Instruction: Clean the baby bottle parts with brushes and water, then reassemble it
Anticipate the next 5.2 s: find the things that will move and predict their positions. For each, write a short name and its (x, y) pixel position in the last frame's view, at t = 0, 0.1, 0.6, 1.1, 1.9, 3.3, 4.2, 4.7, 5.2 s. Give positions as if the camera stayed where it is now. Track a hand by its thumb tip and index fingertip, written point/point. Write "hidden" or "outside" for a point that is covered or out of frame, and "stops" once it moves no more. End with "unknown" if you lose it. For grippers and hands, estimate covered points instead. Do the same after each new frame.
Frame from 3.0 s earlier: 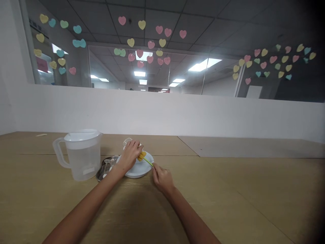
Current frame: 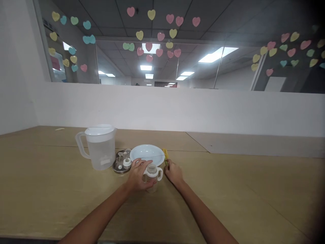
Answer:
yellow sponge brush with green handle: (167, 158) (166, 157) (168, 152) (167, 152) (168, 168) stops
thin wire brush: (149, 157) (149, 157) (149, 157) (149, 157) (149, 157) (158, 137) (150, 145) (148, 145) (150, 147)
clear silicone nipple: (120, 167) (120, 167) (120, 167) hidden hidden (142, 155) (141, 157) stops
left hand: (154, 179)/(152, 163) (155, 179)/(152, 162) (139, 164)/(138, 152) (127, 160)/(124, 162) (129, 160)/(124, 168) (140, 159)/(143, 155) (141, 161)/(144, 157) stops
right hand: (168, 167)/(167, 161) (167, 166)/(166, 162) (169, 163)/(166, 162) (165, 159)/(165, 155) (164, 159)/(161, 155) (171, 130)/(170, 123) (155, 139)/(149, 137) (154, 142)/(146, 140) (154, 142)/(146, 142)

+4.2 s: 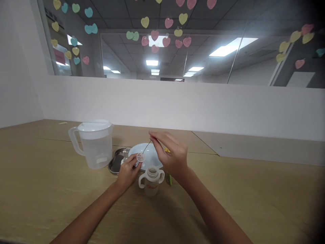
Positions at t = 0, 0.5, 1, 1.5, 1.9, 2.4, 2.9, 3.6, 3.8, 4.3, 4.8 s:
thin wire brush: (147, 146) (144, 147) (146, 149) (146, 149) (146, 148) (142, 152) (145, 149) (146, 149) (147, 148) (142, 152) (139, 155)
right hand: (155, 138)/(148, 136) (153, 142)/(143, 139) (153, 142)/(144, 141) (154, 142)/(146, 143) (156, 141)/(147, 142) (149, 149)/(140, 151) (156, 144)/(146, 146) (156, 143)/(148, 144) (159, 142)/(151, 143) (148, 149)/(141, 150) (142, 154)/(137, 156)

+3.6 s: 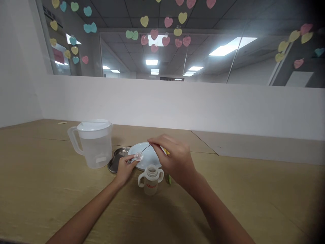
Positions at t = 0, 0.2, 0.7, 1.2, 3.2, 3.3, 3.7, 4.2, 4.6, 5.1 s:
thin wire brush: (145, 148) (146, 148) (141, 152) (138, 155) hidden (139, 154) (145, 152) (143, 151) (141, 153) (145, 151)
right hand: (155, 142)/(147, 144) (158, 141)/(150, 142) (147, 148)/(140, 149) (142, 153)/(137, 155) (142, 155)/(136, 160) (146, 152)/(139, 156) (153, 144)/(147, 147) (150, 144)/(145, 147) (147, 147)/(141, 151) (152, 143)/(146, 146)

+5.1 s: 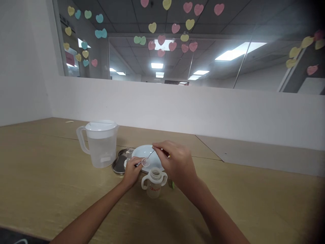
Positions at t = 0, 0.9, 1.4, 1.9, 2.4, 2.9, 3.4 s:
right hand: (158, 146)/(152, 148) (162, 146)/(155, 147) (160, 147)/(152, 149) (159, 147)/(152, 148) (159, 148)/(152, 150) (157, 150)/(151, 154) (152, 155)/(148, 159)

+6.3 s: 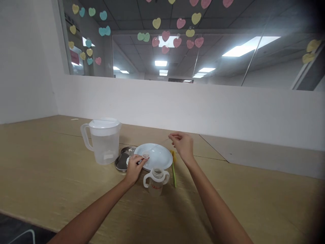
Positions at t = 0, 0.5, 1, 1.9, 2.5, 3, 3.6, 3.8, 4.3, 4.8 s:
thin wire brush: (168, 145) (155, 154) (152, 158) (152, 158) (152, 158) (152, 158) hidden hidden hidden hidden
clear silicone nipple: (146, 157) (150, 155) (153, 146) (155, 138) (150, 155) (153, 152) (146, 155) (145, 155) (145, 153) (154, 157)
white bottle collar ring: (128, 161) (128, 161) (128, 161) (132, 160) (132, 157) (133, 148) (150, 157) (148, 158) (149, 153) (155, 161)
left hand: (147, 159)/(148, 159) (148, 159)/(148, 158) (146, 158)/(147, 155) (129, 156)/(133, 154) (129, 156)/(133, 151) (129, 151)/(131, 144) (141, 154)/(142, 152) (140, 154)/(143, 152) (141, 158)/(145, 157) (158, 185)/(155, 164)
right hand: (170, 135)/(169, 136) (157, 153)/(155, 150) (152, 148)/(151, 150) (158, 139)/(153, 140) (155, 158)/(152, 162) (157, 157)/(149, 152) (146, 164)/(140, 147) (145, 163)/(140, 148) (147, 160)/(145, 146) (149, 166)/(153, 155)

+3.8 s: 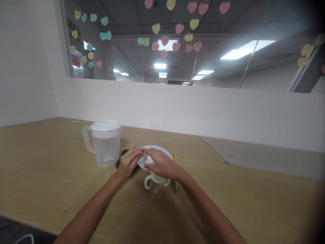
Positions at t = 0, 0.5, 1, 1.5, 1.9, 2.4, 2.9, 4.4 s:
clear silicone nipple: (146, 157) (146, 156) (155, 159) (158, 167) stops
white bottle collar ring: (149, 161) (151, 156) (156, 163) (158, 172) (158, 174) (158, 175) (157, 172) (157, 172)
left hand: (141, 156)/(144, 155) (142, 160)/(146, 159) (159, 188)/(156, 166) (160, 185)/(156, 163) (159, 185)/(155, 165) (159, 185)/(156, 167) (158, 184)/(155, 163) (160, 183)/(156, 161)
right hand: (146, 165)/(141, 150) (148, 163)/(146, 149) (150, 169)/(154, 157) (160, 172)/(157, 166) (155, 162)/(162, 164) (154, 165)/(161, 168) (157, 176)/(152, 164) (159, 179)/(152, 162)

